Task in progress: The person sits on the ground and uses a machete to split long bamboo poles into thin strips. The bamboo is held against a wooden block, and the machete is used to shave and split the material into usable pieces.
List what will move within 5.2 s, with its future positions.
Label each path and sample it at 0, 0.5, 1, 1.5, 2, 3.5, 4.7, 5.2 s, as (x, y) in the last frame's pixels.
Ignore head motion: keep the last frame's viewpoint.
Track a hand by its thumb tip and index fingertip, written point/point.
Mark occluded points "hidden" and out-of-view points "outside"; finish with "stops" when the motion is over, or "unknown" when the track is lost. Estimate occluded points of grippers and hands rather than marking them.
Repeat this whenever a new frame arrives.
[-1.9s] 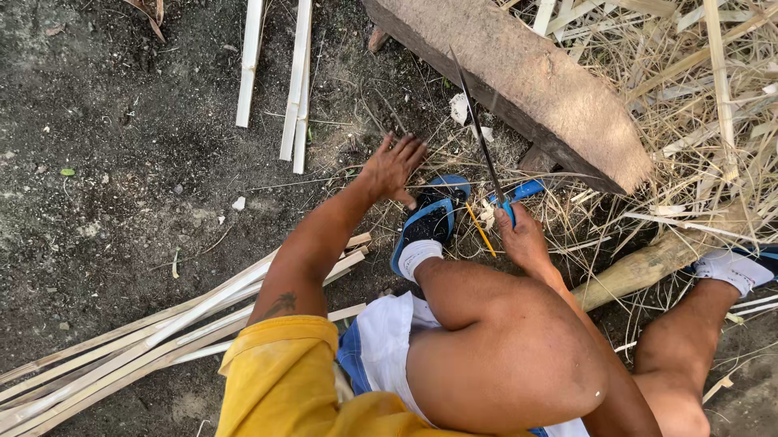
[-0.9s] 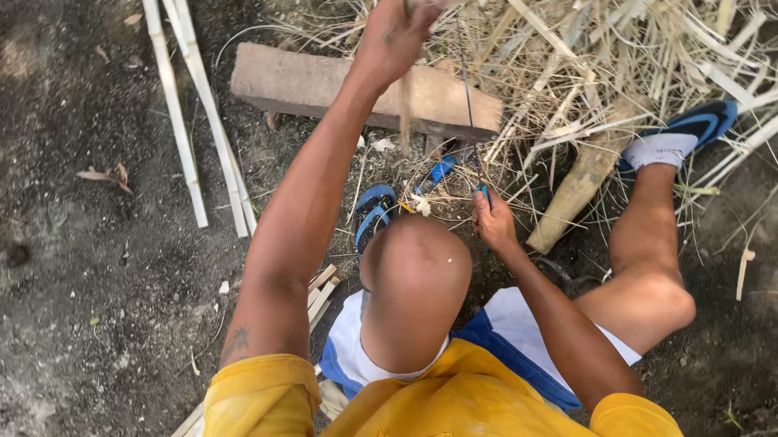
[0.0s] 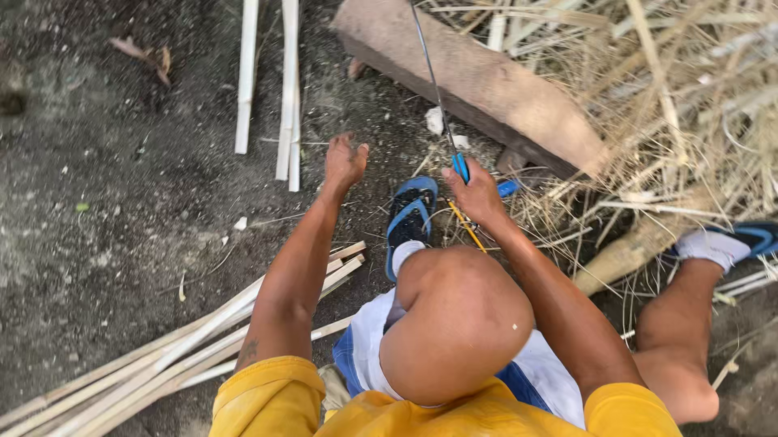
machete with blue handle: (439, 95) (389, 105) (436, 97) (606, 148) (614, 172) (528, 128) (559, 117) (602, 123)
long bamboo strip: (287, 90) (319, 107) (347, 65) (530, 91) (578, 128) (509, 169) (506, 164) (488, 189)
left hand: (364, 149)/(348, 134) (309, 144)/(302, 132) (346, 102)/(345, 114) (475, 147)/(458, 158) (503, 169)/(489, 176) (506, 172)/(502, 186) (502, 165)/(497, 183) (468, 184)/(472, 206)
right hand: (445, 172)/(457, 178) (411, 172)/(424, 177) (453, 182)/(461, 187) (564, 221)/(560, 221) (580, 231)/(572, 234) (546, 188)/(562, 196) (564, 181)/(578, 193) (601, 177)/(612, 193)

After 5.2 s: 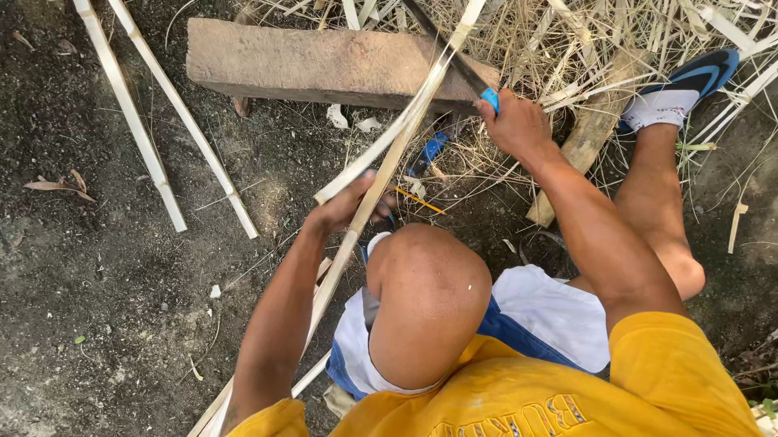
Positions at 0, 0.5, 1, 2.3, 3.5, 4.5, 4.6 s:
machete with blue handle: (452, 57) (399, 145) (446, 65) (425, 74) (449, 65) (426, 73) (422, 84)
long bamboo strip: (387, 170) (392, 156) (391, 162) (399, 148) (381, 176) (386, 200) (386, 200)
short split bamboo offcut: hidden hidden hidden hidden (381, 157) (378, 133) (378, 133)
left hand: (371, 174)/(390, 190) (376, 186)/(379, 203) (338, 242)/(343, 250) (401, 157)/(409, 165) (348, 235)/(347, 255) (309, 203)/(305, 161) (311, 200)/(314, 158)
right hand: (479, 104)/(500, 112) (438, 162)/(457, 155) (487, 104)/(511, 104) (469, 128)/(490, 130) (473, 116)/(493, 118) (453, 143)/(465, 154) (448, 151)/(461, 160)

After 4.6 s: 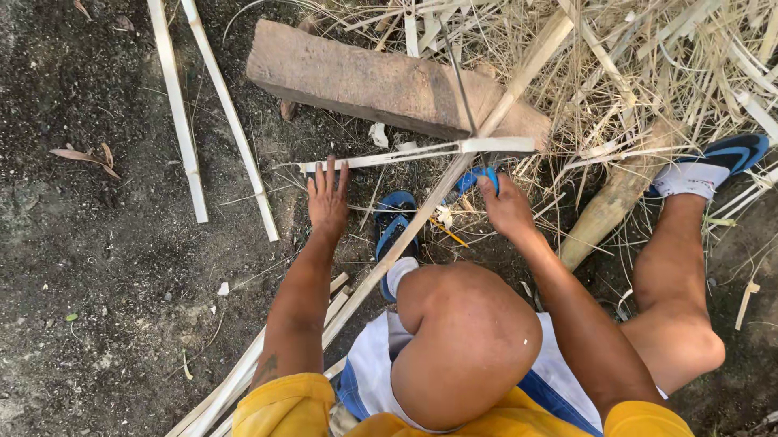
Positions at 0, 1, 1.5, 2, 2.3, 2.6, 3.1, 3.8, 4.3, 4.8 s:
machete with blue handle: (468, 109) (493, 83) (469, 98) (499, 112) (489, 106) (418, 137) (394, 187) (447, 126) (432, 142) (554, 76)
long bamboo strip: (416, 223) (416, 223) (416, 223) (411, 206) (414, 188) (423, 174) (415, 180) (406, 188) (409, 188) (372, 212)
short split bamboo offcut: (417, 153) (408, 109) hidden hidden hidden hidden hidden hidden hidden hidden
left hand: (333, 200)/(344, 160) (408, 111)/(414, 127) (398, 78)/(399, 88) (415, 200)/(402, 208) (404, 198)/(404, 210) (407, 196)/(404, 208) (389, 212)/(381, 220) (375, 218)/(368, 220) (381, 218)/(371, 225) (355, 231)/(349, 228)
right hand: (482, 178)/(491, 190) (498, 179)/(496, 165) (487, 177)/(482, 191) (505, 189)/(517, 187) (508, 179)/(524, 183) (460, 194)/(481, 187) (472, 195)/(488, 189) (482, 176)/(501, 177) (476, 196)/(494, 194) (552, 128)/(567, 144)

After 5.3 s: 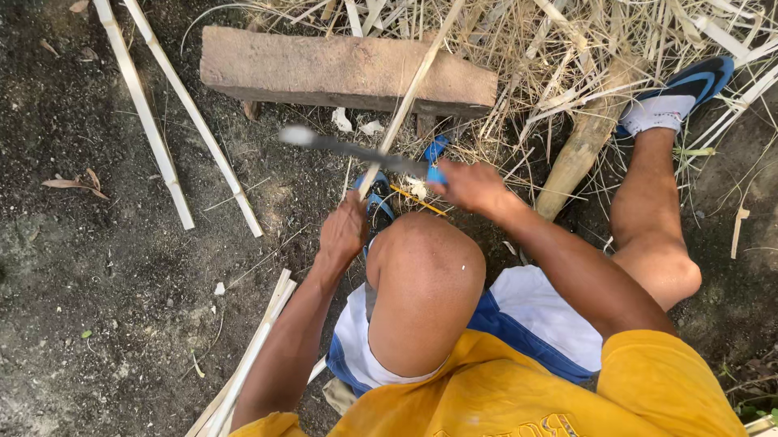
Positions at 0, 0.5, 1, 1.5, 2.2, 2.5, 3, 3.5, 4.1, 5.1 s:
machete with blue handle: (368, 154) (423, 82) (439, 102) (420, 90) (428, 76) (421, 77) (436, 124) (459, 101) (353, 172) (490, 42)
long bamboo strip: (379, 158) (365, 181) (369, 181) (363, 178) (291, 236) (293, 232) (220, 97) (346, 75) (393, 101) (376, 143)
left hand: (363, 199)/(355, 204) (343, 224)/(338, 224) (355, 215)/(351, 216) (352, 207)/(349, 215) (335, 201)/(332, 187) (340, 158)/(355, 149) (307, 97)/(302, 80) (333, 176)/(339, 170) (360, 191)/(364, 204) (317, 255)/(311, 264)
right hand: (428, 183)/(449, 177) (459, 126)/(484, 122) (475, 148)/(494, 148) (458, 139)/(477, 136) (473, 125)/(495, 128) (458, 132)/(479, 134) (478, 162)/(499, 173) (475, 160)/(488, 167) (422, 200)/(441, 189) (504, 95)/(527, 104)

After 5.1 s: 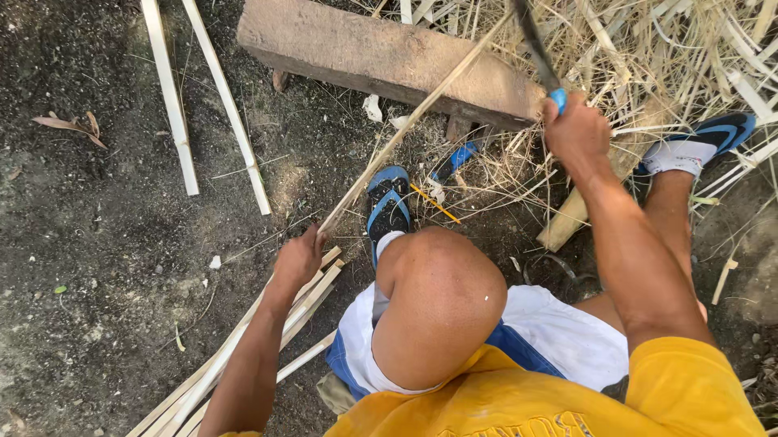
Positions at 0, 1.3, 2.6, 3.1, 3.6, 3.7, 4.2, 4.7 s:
machete with blue handle: (536, 49) (579, 44) (493, 125) (469, 84) (477, 82) (476, 79) (503, 72) (434, 115)
long bamboo strip: (402, 132) (393, 142) (402, 144) (425, 139) (424, 142) (419, 153) (393, 180) (433, 136)
left hand: (325, 235)/(316, 244) (319, 226)/(310, 224) (332, 230)/(325, 226) (375, 203)/(367, 208) (375, 200)/(368, 202) (411, 168)/(399, 167) (364, 216)/(356, 214) (422, 163)/(417, 172)
right hand: (541, 105)/(560, 117) (579, 92)/(598, 108) (516, 145)/(537, 149) (478, 162)/(495, 167) (510, 140)/(529, 144) (501, 138)/(518, 145) (534, 122)/(553, 129) (484, 172)/(492, 172)

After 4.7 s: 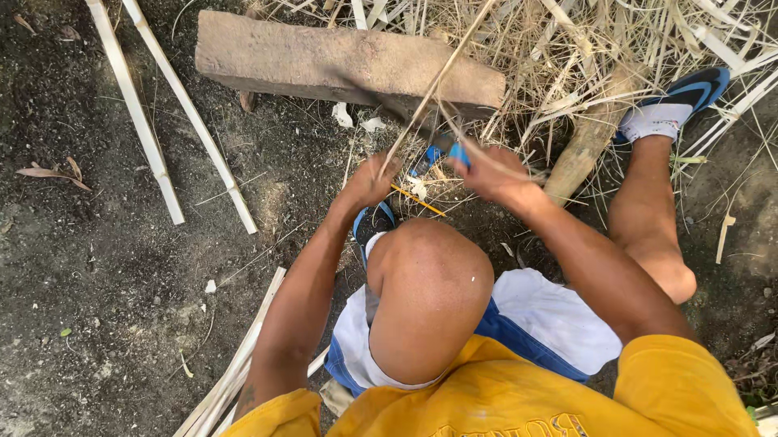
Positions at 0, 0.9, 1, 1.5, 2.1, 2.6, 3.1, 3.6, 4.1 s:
machete with blue handle: (401, 113) (443, 83) (382, 141) (390, 151) (455, 78) (445, 81) (408, 117) (404, 112) (435, 86)
long bamboo strip: (405, 134) (407, 142) (415, 131) (403, 139) (386, 155) (406, 127) (381, 147) (388, 150) (391, 150)
left hand: (397, 162)/(394, 172) (351, 206)/(337, 210) (363, 194)/(352, 205) (342, 210)/(335, 222) (327, 229)/(321, 230) (391, 150)/(388, 140) (342, 217)/(334, 212) (350, 205)/(353, 214) (358, 217)/(348, 207)
right hand: (458, 163)/(466, 162) (480, 135)/(497, 137) (444, 187)/(463, 178) (466, 175)/(474, 165) (494, 137)/(515, 144) (478, 141)/(498, 145) (454, 161)/(474, 153) (449, 163)/(470, 157) (473, 136)/(490, 143)

